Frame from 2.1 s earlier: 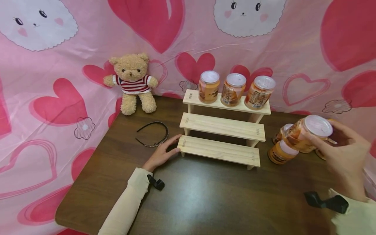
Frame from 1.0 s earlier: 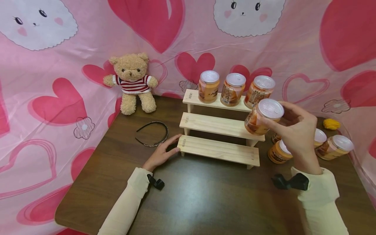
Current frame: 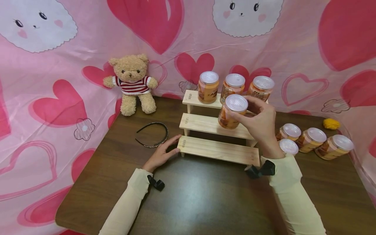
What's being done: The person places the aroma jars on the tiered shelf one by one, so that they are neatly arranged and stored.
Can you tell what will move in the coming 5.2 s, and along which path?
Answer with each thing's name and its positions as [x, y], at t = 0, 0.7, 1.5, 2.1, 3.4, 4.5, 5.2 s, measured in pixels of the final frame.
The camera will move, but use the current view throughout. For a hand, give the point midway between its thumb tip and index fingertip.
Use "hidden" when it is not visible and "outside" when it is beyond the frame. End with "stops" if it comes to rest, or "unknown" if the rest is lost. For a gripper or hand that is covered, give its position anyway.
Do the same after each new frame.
orange aroma jar with white lid: [233, 112] [214, 114] [206, 116] stops
right hand: [235, 103] [215, 107] [206, 109] [212, 111] [293, 131] [291, 148] [289, 148]

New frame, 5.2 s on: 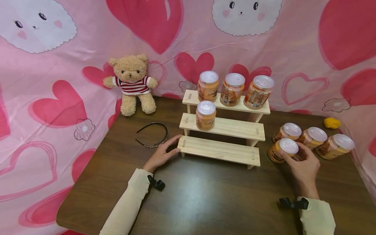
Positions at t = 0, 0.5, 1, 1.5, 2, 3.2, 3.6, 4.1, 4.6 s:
orange aroma jar with white lid: [283, 151] [288, 148] [293, 140] [286, 133] [268, 126] [234, 119] stops
right hand: [290, 147] [297, 144] [303, 136] [295, 128] [275, 118] [237, 111] [235, 111] [240, 113] [264, 118]

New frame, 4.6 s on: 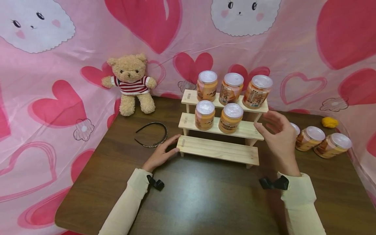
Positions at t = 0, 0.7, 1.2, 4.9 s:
right hand: [263, 117] [313, 127] [340, 133] unknown

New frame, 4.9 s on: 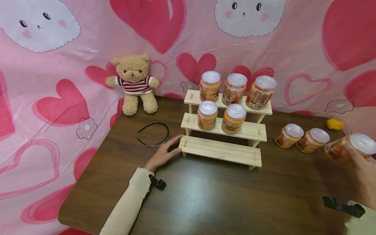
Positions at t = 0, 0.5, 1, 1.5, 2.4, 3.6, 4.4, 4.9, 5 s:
orange aroma jar with white lid: hidden [344, 142] [334, 136] [312, 129] [274, 124] [260, 122] stops

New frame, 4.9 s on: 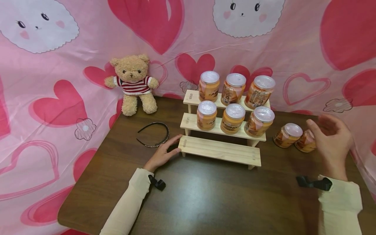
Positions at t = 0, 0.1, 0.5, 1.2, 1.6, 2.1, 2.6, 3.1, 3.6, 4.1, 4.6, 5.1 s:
orange aroma jar with white lid: [307, 141] [307, 141] [307, 141] [307, 141] [310, 138] [310, 139] [311, 141] [318, 143] [319, 143] [309, 143] [293, 147] [273, 148]
right hand: [317, 117] [320, 119] [326, 123] [325, 132] [322, 134] [320, 134] [321, 134] [329, 136] [334, 139] [326, 140] [309, 143] [288, 144]

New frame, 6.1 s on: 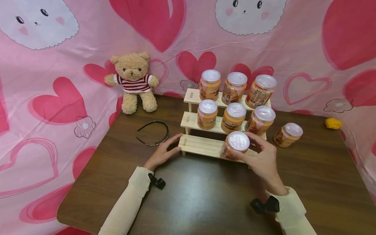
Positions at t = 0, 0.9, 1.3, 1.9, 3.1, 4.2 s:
orange aroma jar with white lid: [236, 146] [210, 142] [206, 141] stops
right hand: [239, 141] [210, 138] [206, 138] [205, 137] [241, 141] [298, 134]

